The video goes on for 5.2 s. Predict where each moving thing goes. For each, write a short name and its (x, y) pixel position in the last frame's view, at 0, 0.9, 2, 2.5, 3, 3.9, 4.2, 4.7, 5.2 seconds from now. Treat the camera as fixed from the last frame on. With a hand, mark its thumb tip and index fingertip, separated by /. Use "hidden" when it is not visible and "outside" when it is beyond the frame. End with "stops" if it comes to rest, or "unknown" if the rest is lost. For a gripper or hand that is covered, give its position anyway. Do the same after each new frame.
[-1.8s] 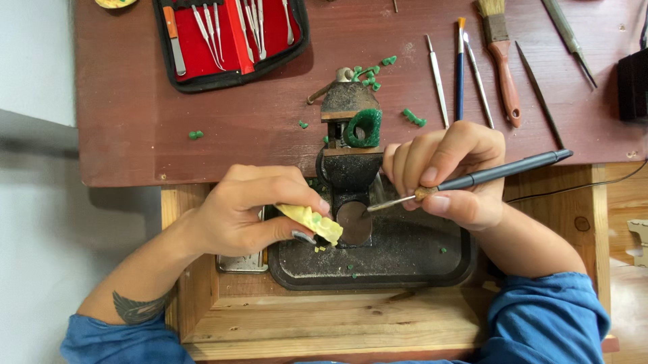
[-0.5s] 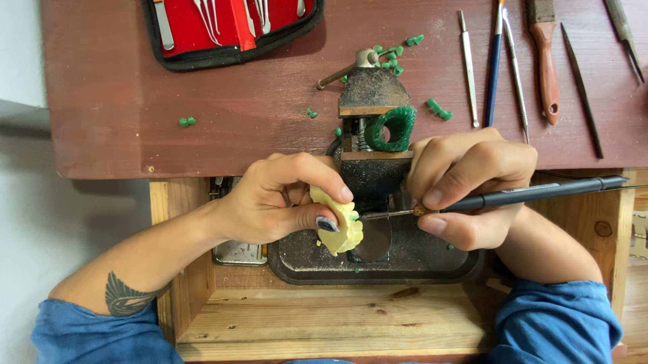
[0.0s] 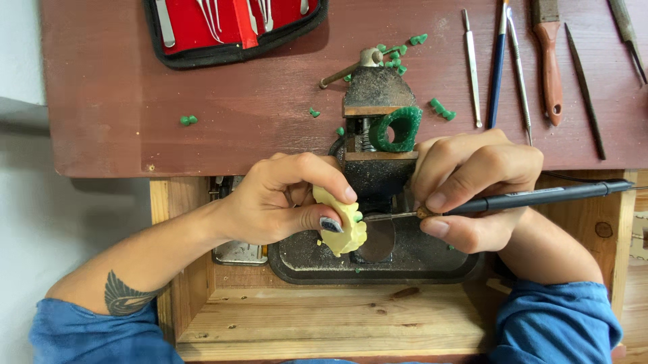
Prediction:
yellow dental cast: (344, 224) (349, 186) (350, 136) (349, 115) (347, 98) (345, 70) (347, 58) (347, 39) (347, 28)
gray electric wax pen: (492, 203) (497, 160) (499, 107) (497, 86) (494, 67) (490, 27) (490, 14) outside outside
left hand: (337, 220)/(349, 196) (340, 183)/(355, 159) (344, 135)/(356, 110) (344, 116)/(355, 90) (340, 98)/(353, 73) (337, 73)/(350, 47) (339, 63)/(351, 33) (339, 42)/(353, 13) (340, 32)/(354, 3)
right hand: (424, 222)/(441, 205) (430, 181)/(445, 164) (428, 127)/(446, 110) (430, 105)/(446, 90) (426, 88)/(442, 73) (422, 51)/(436, 38) (421, 42)/(438, 25) (420, 27)/(436, 10) (418, 25)/(435, 6)

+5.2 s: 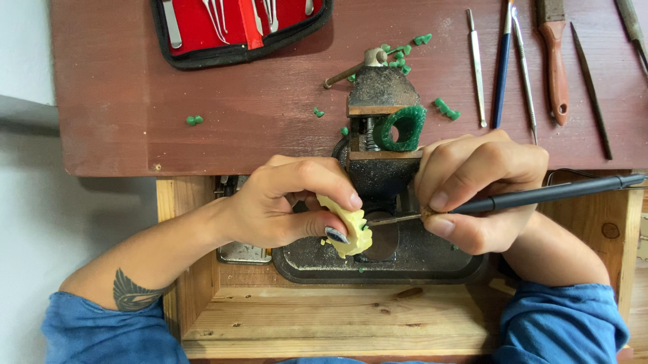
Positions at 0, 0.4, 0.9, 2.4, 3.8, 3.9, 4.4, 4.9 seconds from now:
yellow dental cast: (350, 227) (340, 216) (336, 202) (315, 157) (291, 123) (288, 123) (289, 116) (298, 120)
gray electric wax pen: (500, 202) (486, 189) (481, 176) (502, 81) (500, 71) (496, 72) (496, 61) (494, 63)
left hand: (342, 228)/(352, 202) (332, 217)/(342, 191) (328, 201)/(336, 177) (321, 196)/(322, 133) (280, 146)/(324, 105) (275, 146)/(318, 105) (275, 141)/(317, 99) (287, 148)/(294, 105)
right hand: (428, 221)/(444, 202) (415, 210)/(428, 194) (412, 199)/(426, 182) (470, 97)/(480, 72) (467, 84)/(479, 60) (461, 84)/(473, 63) (461, 75)/(473, 53) (460, 74)/(471, 52)

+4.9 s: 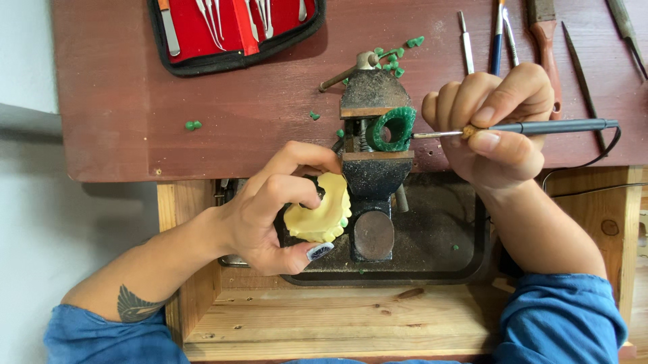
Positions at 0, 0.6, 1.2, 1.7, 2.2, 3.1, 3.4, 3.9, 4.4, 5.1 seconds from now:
yellow dental cast: (322, 212) (319, 209) (316, 210) (313, 208) (301, 204) (299, 203) (299, 202) (299, 202) (297, 202) (315, 202)
gray electric wax pen: (515, 128) (515, 132) (514, 130) (505, 125) (476, 211) (457, 217) (457, 218) (456, 218) (454, 220) (463, 219)
left hand: (316, 242)/(316, 200) (313, 238)/(307, 202) (314, 245)/(310, 199) (312, 247)/(302, 198) (286, 228)/(303, 195) (289, 225)/(304, 192) (288, 225)/(302, 192) (288, 226)/(302, 192) (285, 227)/(293, 192) (292, 229)/(292, 209)
right hand: (480, 141)/(487, 118) (481, 143)/(488, 121) (476, 139)/(485, 120) (469, 133)/(478, 114) (420, 234)/(429, 213) (393, 232)/(406, 217) (392, 232)/(405, 219) (391, 231)/(405, 216) (397, 232)/(412, 213) (405, 224)/(421, 212)

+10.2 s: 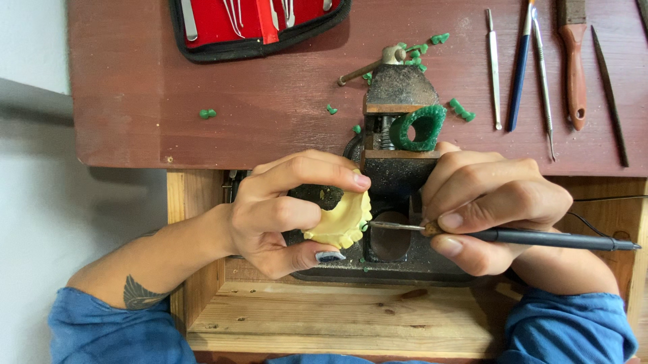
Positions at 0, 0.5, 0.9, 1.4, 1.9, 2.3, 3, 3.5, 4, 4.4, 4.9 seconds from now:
yellow dental cast: (341, 219) (342, 219) (342, 219) (341, 221) (342, 220) (342, 218) (344, 216) (346, 216) (348, 211) stops
gray electric wax pen: (502, 236) (501, 237) (502, 236) (502, 237) (502, 237) (520, 225) (566, 169) (560, 137) (548, 134) stops
left hand: (324, 249)/(316, 226) (324, 249)/(316, 225) (324, 249)/(317, 226) (323, 249)/(316, 226) (323, 250)/(316, 226) (321, 249)/(316, 228) (317, 245)/(316, 233) (327, 245)/(323, 231) (352, 246)/(328, 217) (352, 243)/(329, 218) (352, 238)/(331, 221)
right hand: (438, 236)/(456, 226) (434, 240)/(450, 227) (435, 236)/(453, 227) (436, 237)/(450, 229) (436, 236)/(450, 227) (463, 233)/(472, 215) (539, 183)/(540, 160) (530, 148)/(532, 126) (515, 142)/(527, 119) stops

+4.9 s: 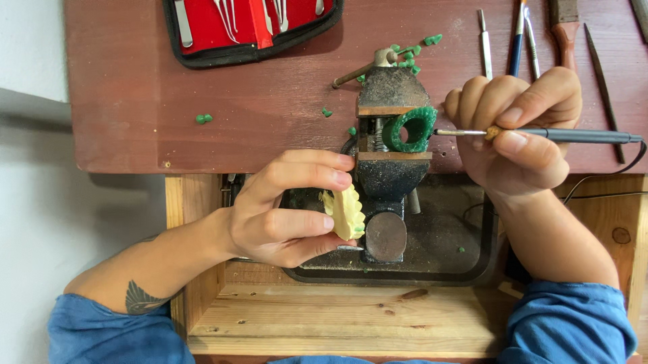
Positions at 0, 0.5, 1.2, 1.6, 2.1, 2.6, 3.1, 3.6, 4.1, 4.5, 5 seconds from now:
yellow dental cast: (345, 211) (344, 212) (344, 212) (343, 206) (342, 203) (341, 202) (342, 211) (330, 236) stops
gray electric wax pen: (538, 134) (539, 135) (538, 135) (539, 135) (538, 134) (538, 132) (549, 138) (496, 237) (488, 239) stops
left hand: (347, 239)/(325, 223) (346, 243)/(322, 223) (342, 245)/(319, 221) (342, 240)/(318, 211) (348, 235)/(317, 211) (346, 233)/(318, 200) (345, 244)/(331, 206) (318, 272)/(339, 217) (315, 267)/(339, 214) stops
right hand: (505, 144)/(517, 120) (506, 144)/(518, 120) (506, 142)/(517, 120) (506, 142)/(517, 120) (505, 138)/(517, 118) (504, 136)/(516, 117) (518, 148)/(526, 126) (432, 249)/(446, 237) (425, 250)/(439, 237) stops

